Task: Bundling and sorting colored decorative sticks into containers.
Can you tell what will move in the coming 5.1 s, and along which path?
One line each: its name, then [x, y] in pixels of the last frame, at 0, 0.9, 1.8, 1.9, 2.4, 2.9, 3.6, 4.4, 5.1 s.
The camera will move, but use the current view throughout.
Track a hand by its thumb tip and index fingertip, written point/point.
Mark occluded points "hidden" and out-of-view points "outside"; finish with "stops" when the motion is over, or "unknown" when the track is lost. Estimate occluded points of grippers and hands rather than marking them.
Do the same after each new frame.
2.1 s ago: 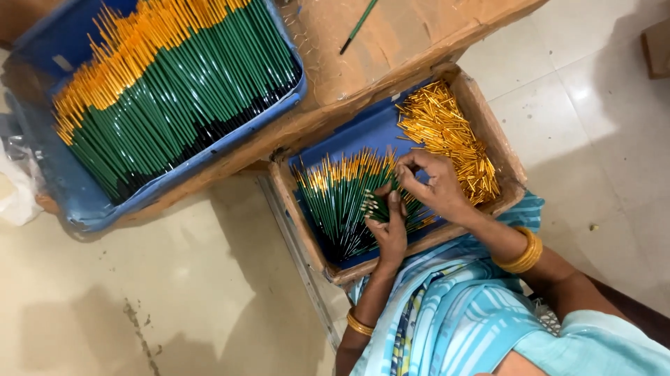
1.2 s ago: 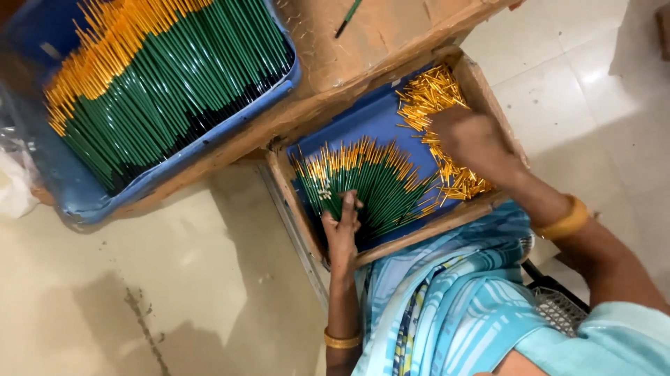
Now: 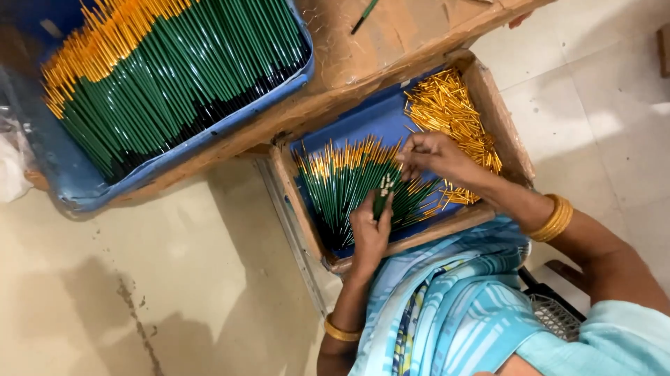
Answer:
bundle of green sticks: [382, 196] [366, 188] [365, 200] [362, 195] [381, 188] [392, 198] [367, 191] [391, 199] [387, 162]
left hand: [389, 203]/[384, 196] [385, 194]/[391, 185] [377, 208]/[379, 203] [376, 207]/[380, 201] [397, 197]/[399, 187] [402, 202]/[403, 193] [386, 200]/[389, 186] [403, 207]/[400, 195] [396, 179]/[394, 170]
right hand: [400, 158]/[402, 162] [413, 135]/[413, 135] [415, 122]/[423, 125] [413, 113]/[420, 115] [423, 139]/[422, 141] [413, 160]/[414, 165] [409, 139]/[409, 140] [415, 169]/[418, 173] [439, 121]/[434, 112]

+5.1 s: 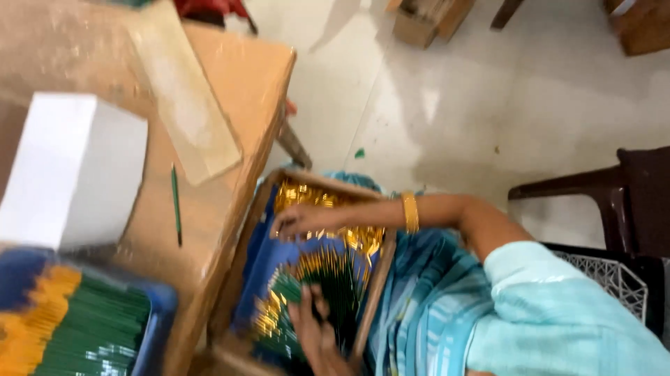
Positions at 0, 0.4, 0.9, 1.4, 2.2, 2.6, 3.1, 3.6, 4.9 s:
bundle of green sticks: [290, 289] [283, 294] [287, 295] [300, 302] [322, 289] [311, 325] [296, 320] [326, 306] [299, 316]
left hand: [306, 293]/[302, 285] [300, 293]/[293, 283] [302, 290]/[295, 281] [312, 298]/[315, 284] [327, 303]/[312, 288] [321, 321]/[322, 311] [314, 312]/[311, 297] [328, 306]/[316, 299] [313, 315]/[313, 302]
right hand: [281, 239]/[274, 237] [284, 251]/[284, 252] [290, 255]/[289, 254] [303, 253]/[302, 254] [317, 262]/[324, 263] [295, 250]/[289, 246] [289, 265]/[292, 265] [306, 275]/[312, 274] [294, 273]/[297, 275]

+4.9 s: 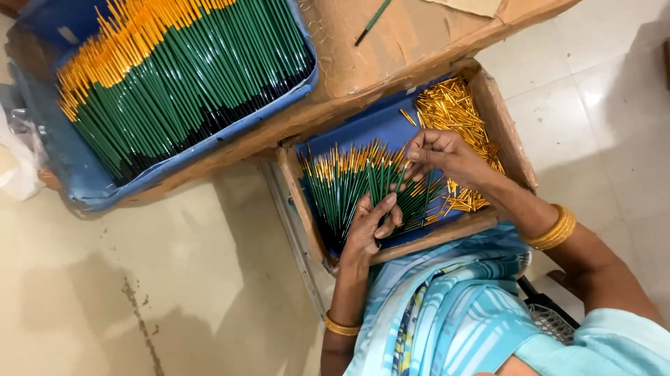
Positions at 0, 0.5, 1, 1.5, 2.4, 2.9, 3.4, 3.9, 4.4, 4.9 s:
bundle of green sticks: [379, 184] [352, 195] [357, 188] [373, 198] [372, 189] [376, 203] [366, 196] [373, 182] [372, 172] [375, 184]
left hand: [391, 196]/[399, 187] [362, 203]/[363, 191] [378, 198]/[382, 185] [388, 200]/[391, 190] [388, 203]/[395, 192] [376, 207]/[376, 194] [379, 205]/[380, 190] [391, 194]/[397, 183] [388, 187]/[394, 178] [379, 187]/[380, 174]
right hand: [415, 152]/[411, 156] [405, 125]/[411, 122] [406, 134]/[406, 135] [400, 163]/[402, 168] [408, 157]/[410, 157] [420, 162]/[423, 153] [420, 126]/[421, 120] [415, 148]/[418, 149] [415, 145]/[418, 147] [419, 146]/[429, 143]

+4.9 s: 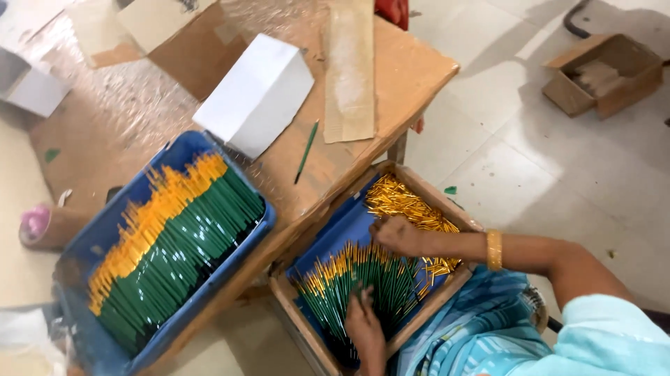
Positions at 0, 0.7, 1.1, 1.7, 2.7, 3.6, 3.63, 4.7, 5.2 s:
bundle of green sticks: [358, 290] [357, 296] [363, 287] [374, 301] [378, 281] hidden hidden hidden hidden
brown packing tape roll: [46, 227] [46, 227] [46, 227] [46, 227] [46, 227] [46, 227] [46, 227] [47, 209] [58, 189]
left hand: [362, 292]/[358, 280] [367, 301]/[356, 292] [368, 295]/[368, 281] [381, 294]/[382, 286] [376, 299]/[380, 287] [376, 296]/[368, 287] [373, 297]/[366, 287] [50, 199]/[17, 209] [84, 182]/[76, 198]
right hand: [379, 244]/[385, 237] [378, 245]/[376, 238] [373, 241]/[372, 240] [378, 261]/[382, 266] [385, 254]/[384, 254] [393, 257]/[392, 249] [394, 255]/[393, 247] unknown

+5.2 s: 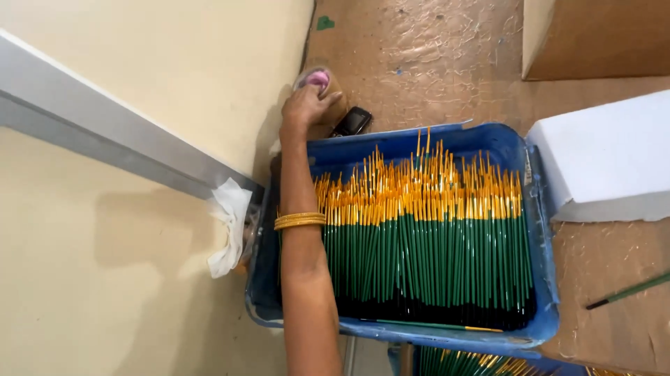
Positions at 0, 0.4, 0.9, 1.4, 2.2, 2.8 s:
brown packing tape roll: [316, 86] [324, 91] [329, 99] [322, 98] [308, 101] [324, 118]
small round coin: hidden [350, 114] [350, 114] hidden hidden outside
left hand: [339, 94]/[319, 100] [328, 82]/[319, 93] [331, 80]/[319, 81] [343, 99]/[326, 114] [333, 97]/[313, 106] [330, 93]/[304, 98]

